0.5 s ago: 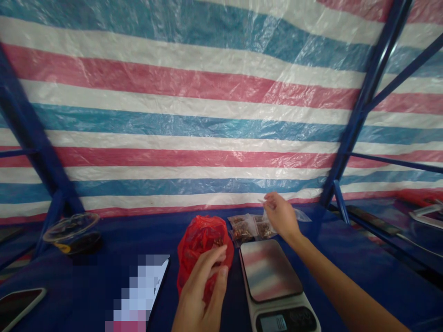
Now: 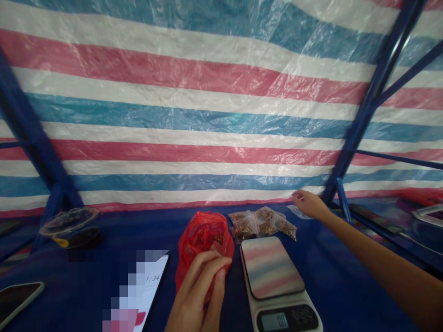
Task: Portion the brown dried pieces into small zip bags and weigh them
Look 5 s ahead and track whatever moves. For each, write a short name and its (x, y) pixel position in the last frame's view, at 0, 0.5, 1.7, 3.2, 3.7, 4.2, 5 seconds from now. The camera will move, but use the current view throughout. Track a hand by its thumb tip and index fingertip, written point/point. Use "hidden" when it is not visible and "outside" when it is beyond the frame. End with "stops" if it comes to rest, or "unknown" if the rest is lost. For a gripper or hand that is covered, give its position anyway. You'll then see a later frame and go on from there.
small clear zip bag: (299, 211) (275, 219) (223, 290) hidden (174, 280) (182, 258) (167, 266)
red plastic bag: (204, 242) (204, 242) (204, 242) (204, 242) (212, 245) (215, 243) (206, 237)
small clear scoop cup: (217, 248) (217, 248) (217, 248) (217, 246) (226, 243) (232, 220) (226, 217)
left hand: (221, 272)/(232, 261) (244, 278)/(244, 257) (234, 272)/(229, 282) unknown
right hand: (291, 198)/(289, 197) (276, 222)/(276, 215) (243, 274)/(236, 268) (217, 260)/(215, 253) (223, 251)/(220, 248) (225, 223)/(225, 220) (225, 218)/(220, 206)

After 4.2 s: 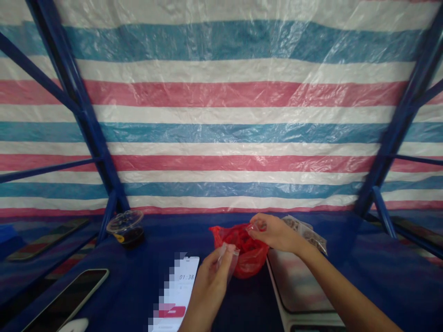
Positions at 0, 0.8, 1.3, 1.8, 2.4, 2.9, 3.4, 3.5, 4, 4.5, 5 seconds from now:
small clear zip bag: (230, 259) (222, 263) (225, 268) (217, 267) (210, 272) (208, 274) (209, 271) (208, 270) (228, 280) (217, 266) (216, 262)
red plastic bag: (244, 249) (238, 242) (243, 239) (241, 241) (230, 242) (232, 247) (232, 247) (232, 247) (234, 243) (234, 247) (234, 247)
small clear scoop cup: (258, 227) (255, 224) (257, 215) (257, 224) (232, 255) (233, 269) (234, 264) (236, 267) (237, 263) (239, 260) (239, 260)
left hand: (234, 247)/(238, 252) (229, 251)/(235, 247) (227, 253)/(234, 243) (221, 253)/(230, 245) (208, 251)/(211, 254) (209, 245)/(216, 253) (208, 247)/(211, 252) (208, 248)/(211, 252) (221, 249)/(230, 258) (211, 244)/(220, 244) (211, 243)/(219, 240)
right hand: (251, 230)/(251, 227) (255, 226)/(249, 214) (257, 217)/(253, 203) (256, 226)/(250, 215) (236, 262)/(221, 246) (239, 278)/(225, 264) (239, 272)/(230, 257) (241, 274)/(233, 260) (245, 258)/(233, 252) (244, 263)/(232, 252) (244, 265)/(232, 260)

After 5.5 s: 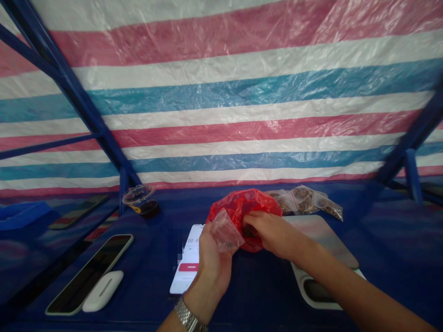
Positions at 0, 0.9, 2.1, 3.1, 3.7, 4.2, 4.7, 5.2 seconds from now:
small clear zip bag: (226, 231) (229, 232) (235, 237) (237, 253) (242, 250) (236, 243) (234, 249) (232, 245)
red plastic bag: (245, 216) (245, 216) (245, 216) (245, 216) (253, 211) stops
small clear scoop cup: (251, 229) (260, 219) (243, 229) hidden hidden hidden hidden (255, 222)
left hand: (219, 219)/(229, 212) (221, 213)/(227, 218) (245, 233)/(241, 216) (248, 235)/(241, 231) (250, 222)/(248, 237) (245, 222)/(241, 227) (238, 224)/(236, 229) (235, 221)/(233, 222)
right hand: (260, 235)/(245, 233) (261, 224)/(252, 217) (260, 227)/(225, 215) unknown

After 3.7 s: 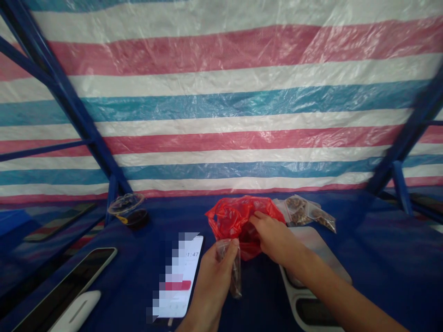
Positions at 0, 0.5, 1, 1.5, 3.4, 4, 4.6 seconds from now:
small clear zip bag: (232, 266) (225, 258) (223, 265) (221, 260) hidden (218, 250) (217, 262)
red plastic bag: (242, 224) (242, 221) (242, 222) (242, 223) (238, 224) (238, 228) (230, 226)
left hand: (241, 235)/(239, 251) (236, 235)/(233, 240) (229, 236)/(227, 241) (225, 234)/(223, 235) unknown

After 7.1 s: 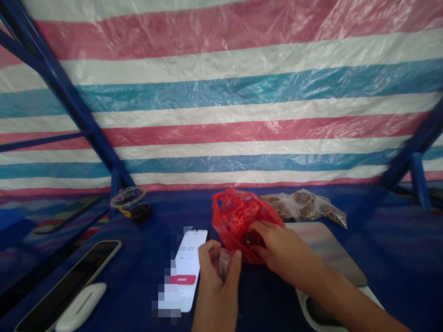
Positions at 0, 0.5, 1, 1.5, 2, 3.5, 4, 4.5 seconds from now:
small clear zip bag: (224, 264) (222, 260) (225, 257) (220, 257) (219, 256) (217, 252) (217, 252) hidden
red plastic bag: (244, 223) (245, 224) (245, 225) (250, 227) (252, 227) (252, 223) (251, 224) (227, 210)
left hand: (236, 244)/(218, 243) (232, 247)/(221, 240) (238, 243)/(220, 235) (233, 246)/(220, 233) (232, 240)/(221, 234) (235, 233)/(228, 235) (236, 233)/(229, 236) unknown
right hand: (256, 245)/(248, 240) (269, 248)/(250, 240) (253, 253)/(243, 244) (260, 251)/(246, 240) (257, 253)/(245, 239) (257, 251)/(242, 244) (256, 249)/(239, 243) (260, 236)/(245, 229)

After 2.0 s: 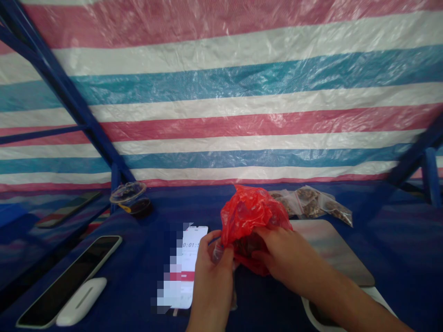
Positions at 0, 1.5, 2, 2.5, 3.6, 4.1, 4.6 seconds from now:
small clear zip bag: (219, 254) (218, 250) (218, 249) hidden (234, 253) (238, 253) (238, 256)
red plastic bag: (254, 224) (254, 221) (253, 221) (228, 207) stops
small clear scoop cup: (254, 244) (255, 240) (256, 240) (254, 229) (247, 247) (247, 242) (246, 246)
right hand: (259, 250)/(246, 236) (259, 248)/(243, 241) (258, 246)/(240, 240) (262, 234)/(247, 226) (253, 252)/(231, 247) (257, 244)/(239, 242) (273, 252)/(230, 250)

